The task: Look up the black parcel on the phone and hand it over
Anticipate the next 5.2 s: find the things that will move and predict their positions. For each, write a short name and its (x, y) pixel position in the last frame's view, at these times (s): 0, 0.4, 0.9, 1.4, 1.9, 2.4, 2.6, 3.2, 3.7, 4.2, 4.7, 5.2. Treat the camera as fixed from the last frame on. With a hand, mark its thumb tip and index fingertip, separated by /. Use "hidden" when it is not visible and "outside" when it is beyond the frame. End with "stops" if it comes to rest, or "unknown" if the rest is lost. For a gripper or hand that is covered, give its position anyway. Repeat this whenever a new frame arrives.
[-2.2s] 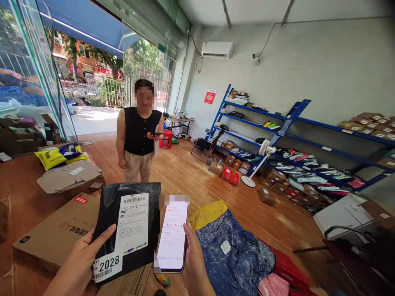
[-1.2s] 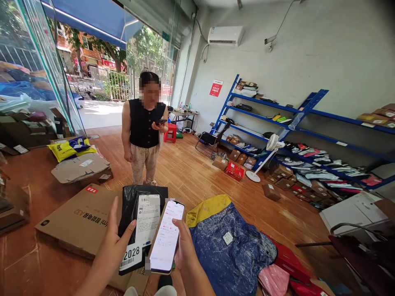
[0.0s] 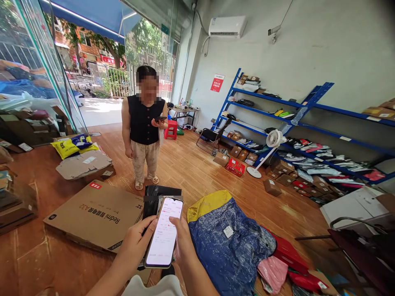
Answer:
smartphone: (165, 232) (165, 233) (160, 231) (164, 228) (166, 229) (163, 230) (164, 234) (161, 224) stops
left hand: (158, 219)/(164, 217) (158, 219)/(164, 218) (154, 214)/(159, 217) (150, 237)/(159, 214) (148, 253)/(160, 215) (144, 255)/(163, 214) (147, 255)/(161, 215) (145, 251)/(164, 213) (152, 239)/(162, 213) (166, 225)/(165, 214) (156, 240)/(165, 214) (158, 238)/(163, 213)
right hand: (169, 216)/(168, 213) (174, 217)/(170, 214) (172, 219)/(167, 215) (173, 215)/(169, 214) (172, 216)/(170, 214) (171, 223)/(169, 212) (168, 219)/(169, 213) (172, 222)/(168, 206) (173, 219)/(170, 205) (171, 223)/(172, 205) (168, 247)/(171, 206) (164, 241)/(171, 208)

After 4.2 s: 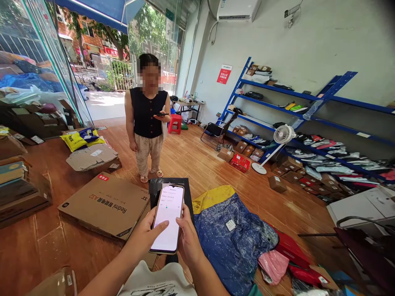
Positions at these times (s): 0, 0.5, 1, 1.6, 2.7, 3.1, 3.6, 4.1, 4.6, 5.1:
left hand: (171, 219)/(170, 208) (161, 232)/(170, 208) (162, 231)/(168, 206) (157, 222)/(166, 206) (157, 235)/(167, 208) (159, 230)/(167, 206) (157, 219)/(166, 204) (158, 221)/(168, 204) stops
right hand: (176, 217)/(176, 200) (172, 240)/(175, 200) (169, 234)/(176, 202) (173, 226)/(173, 199) (167, 241)/(172, 199) (167, 234)/(172, 197) (172, 223)/(171, 198) (173, 221)/(173, 198) (166, 244)/(172, 198) (162, 245)/(172, 199)

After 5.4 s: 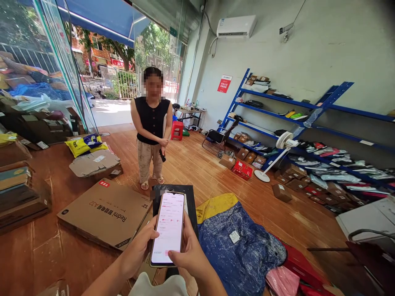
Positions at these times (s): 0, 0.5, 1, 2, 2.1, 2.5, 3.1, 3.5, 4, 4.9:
black parcel with white label: (157, 210) (169, 191) (165, 196) (155, 205) (154, 210) (156, 207) (158, 207) (158, 208) stops
smartphone: (168, 229) (164, 230) (167, 230) (186, 225) (190, 227) (191, 224) (188, 223) stops
left hand: (161, 232)/(171, 214) (162, 197)/(168, 205) unknown
right hand: (167, 255)/(176, 206) (177, 225)/(173, 207) (183, 221)/(175, 207) (205, 217)/(185, 209) (212, 219)/(192, 209) (211, 221)/(197, 205) (188, 246)/(194, 204) (188, 246)/(194, 204) (190, 245)/(196, 206) (188, 249)/(195, 205)

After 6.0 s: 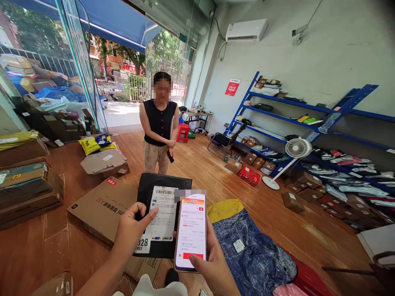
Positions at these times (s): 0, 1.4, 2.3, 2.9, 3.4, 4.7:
black parcel with white label: (162, 215) (164, 217) (162, 217) (163, 218) (151, 200) (174, 138)
smartphone: (191, 232) (193, 233) (193, 235) (193, 234) (192, 229) (226, 196)
left hand: (156, 208)/(139, 218) (158, 209)/(140, 219) (156, 209)/(138, 220) (157, 209)/(139, 219) (148, 201)/(142, 198) (206, 168)/(199, 167)
right hand: (191, 256)/(198, 211) (194, 263)/(201, 211) (192, 262)/(201, 214) (190, 259)/(201, 213) (191, 254)/(198, 209) (232, 183)/(224, 187)

